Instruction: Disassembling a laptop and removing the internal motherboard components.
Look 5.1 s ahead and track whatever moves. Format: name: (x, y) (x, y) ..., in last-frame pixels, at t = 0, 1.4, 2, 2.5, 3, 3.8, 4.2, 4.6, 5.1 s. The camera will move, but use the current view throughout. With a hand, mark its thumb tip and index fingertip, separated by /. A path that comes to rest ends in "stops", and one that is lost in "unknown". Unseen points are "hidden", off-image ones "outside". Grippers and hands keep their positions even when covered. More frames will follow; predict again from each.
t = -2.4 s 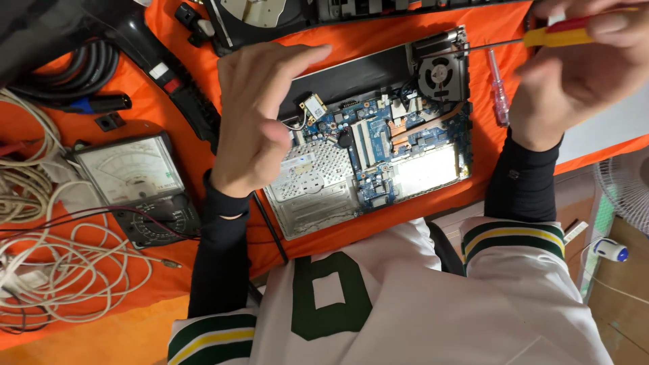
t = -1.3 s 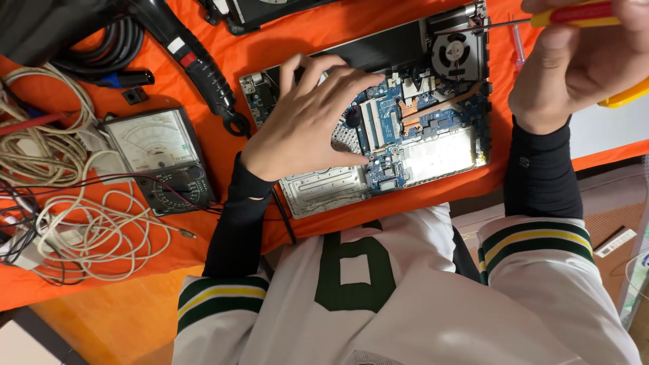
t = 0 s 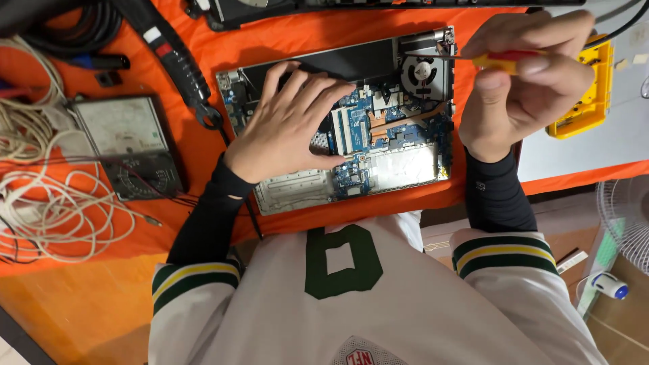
yellow and red screwdriver: (489, 62) (507, 34) (531, 33) (499, 26) (481, 30) (490, 27) (503, 28) (529, 15) (538, 34)
left hand: (343, 162)/(347, 83) (342, 147)/(336, 78) (325, 137)/(321, 92) (341, 149)/(328, 76) (345, 149)/(336, 80) (350, 151)/(332, 73) (347, 155)/(333, 77) (345, 160)/(330, 71) (342, 166)/(334, 78)
right hand: (484, 82)/(530, 55) (508, 41)/(572, 18) (513, 52)/(596, 33) (492, 47)/(574, 5) (502, 31)/(579, 10) (510, 33)/(573, 9) (506, 41)/(568, 3) (516, 29)/outside (510, 36)/outside

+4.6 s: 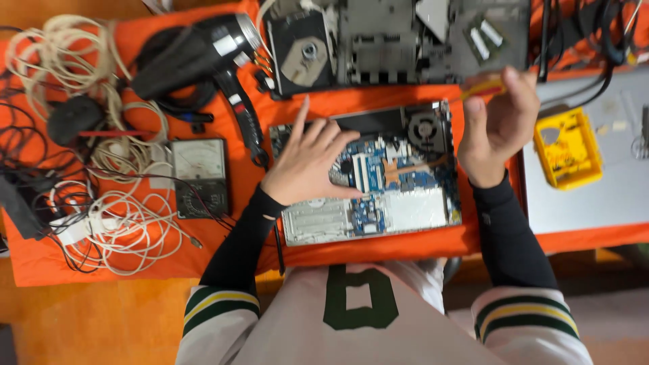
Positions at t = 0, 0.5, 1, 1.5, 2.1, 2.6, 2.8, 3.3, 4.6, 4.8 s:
yellow and red screwdriver: (473, 91) (480, 100) (476, 90) (474, 94) (475, 94) (505, 90) (589, 102) outside outside outside
left hand: (361, 202)/(351, 136) (358, 205)/(353, 140) (360, 199)/(358, 135) (360, 197)/(359, 134) (360, 196)/(359, 134) (361, 195)/(360, 133) (364, 192)/(362, 134) (364, 193)/(367, 136) stops
right hand: (469, 101)/(504, 74) (465, 104)/(501, 77) (464, 99)/(501, 68) (470, 100)/(507, 63) (471, 96)/(513, 63) (510, 94)/(558, 68) (615, 112)/outside outside outside outside

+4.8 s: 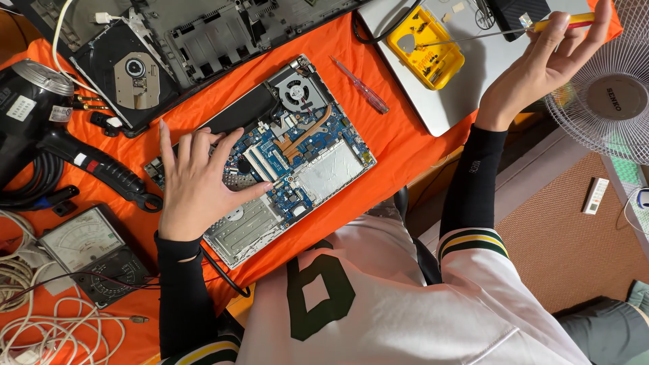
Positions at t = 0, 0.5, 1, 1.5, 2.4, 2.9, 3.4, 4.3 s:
yellow and red screwdriver: (537, 26) (535, 20) (548, 24) (379, 65) (230, 123) (201, 167) (188, 171) hidden
left hand: (268, 188)/(236, 132) (267, 189)/(236, 132) (265, 196)/(232, 133) (233, 177)/(221, 153) (236, 171)/(223, 161) (234, 170)/(224, 159) (235, 174)/(220, 161) (229, 175)/(214, 149)
right hand: (560, 26)/(604, 10) (556, 14)/outside (566, 36)/(555, 43) (402, 55)/(410, 41) (240, 126)/(233, 87) (194, 189)/(187, 168) (176, 179)/(173, 174) (218, 172)/(169, 201)

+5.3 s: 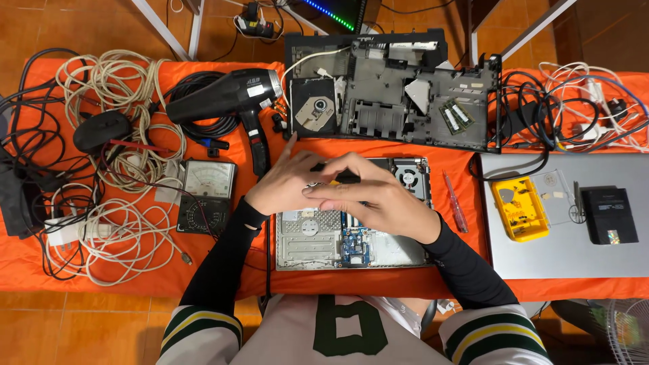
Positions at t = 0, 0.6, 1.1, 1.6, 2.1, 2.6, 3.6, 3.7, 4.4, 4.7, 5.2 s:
yellow and red screwdriver: (334, 184) (339, 184) (348, 171) (347, 165) hidden hidden hidden hidden (350, 176) stops
left hand: (329, 206)/(329, 185) (328, 208)/(331, 189) (326, 205)/(325, 189) (328, 206)/(328, 185) (330, 209)/(329, 185) (309, 177)/(346, 138) outside outside (318, 185)/(313, 140) (334, 222)/(330, 181) (337, 216)/(332, 184)
right hand: (331, 208)/(312, 192) (335, 194)/(322, 177) (347, 183)/(327, 184) (337, 188)/(326, 172) (345, 186)/(331, 170) (347, 196)/(324, 186) (352, 195)/(343, 183) (352, 201)/(342, 189) (350, 189)/(335, 175) (352, 185)/(343, 171) (349, 185)/(338, 171)

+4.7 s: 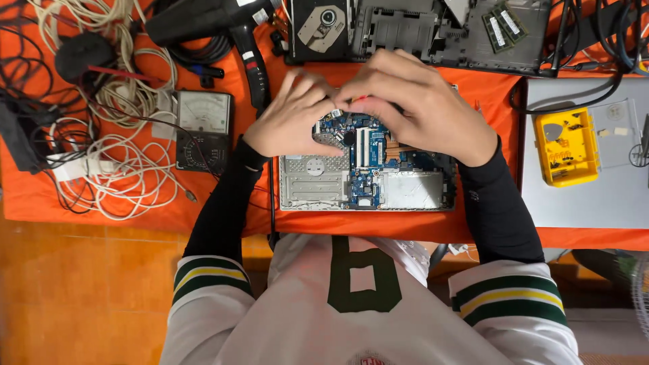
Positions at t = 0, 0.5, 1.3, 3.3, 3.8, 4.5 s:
yellow and red screwdriver: (357, 100) (353, 101) (355, 97) hidden outside outside
left hand: (340, 157)/(338, 109) (345, 150)/(340, 113) (344, 149)/(337, 113) (361, 141)/(357, 106) (360, 141)/(361, 109) (356, 143)/(357, 110)

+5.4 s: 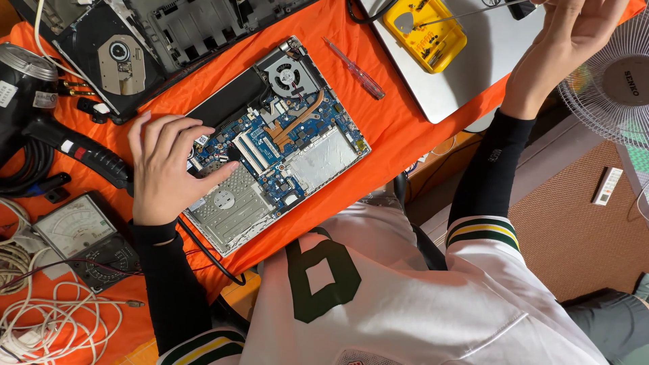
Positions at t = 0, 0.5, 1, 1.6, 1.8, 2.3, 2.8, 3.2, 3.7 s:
yellow and red screwdriver: (522, 2) (522, 6) (472, 45) (415, 90) (399, 104) hidden hidden hidden hidden
black laptop display cable: (266, 86) (266, 86) (266, 86) (266, 86) (266, 86) (266, 85) (262, 97) (265, 97) (265, 102)
left hand: (232, 164)/(207, 134) (231, 165)/(206, 135) (229, 168)/(196, 134) (210, 148)/(190, 131) (237, 164)/(207, 131) (247, 174)/(221, 137) (245, 175)/(202, 123) (199, 159)/(186, 130) (200, 144)/(195, 141)

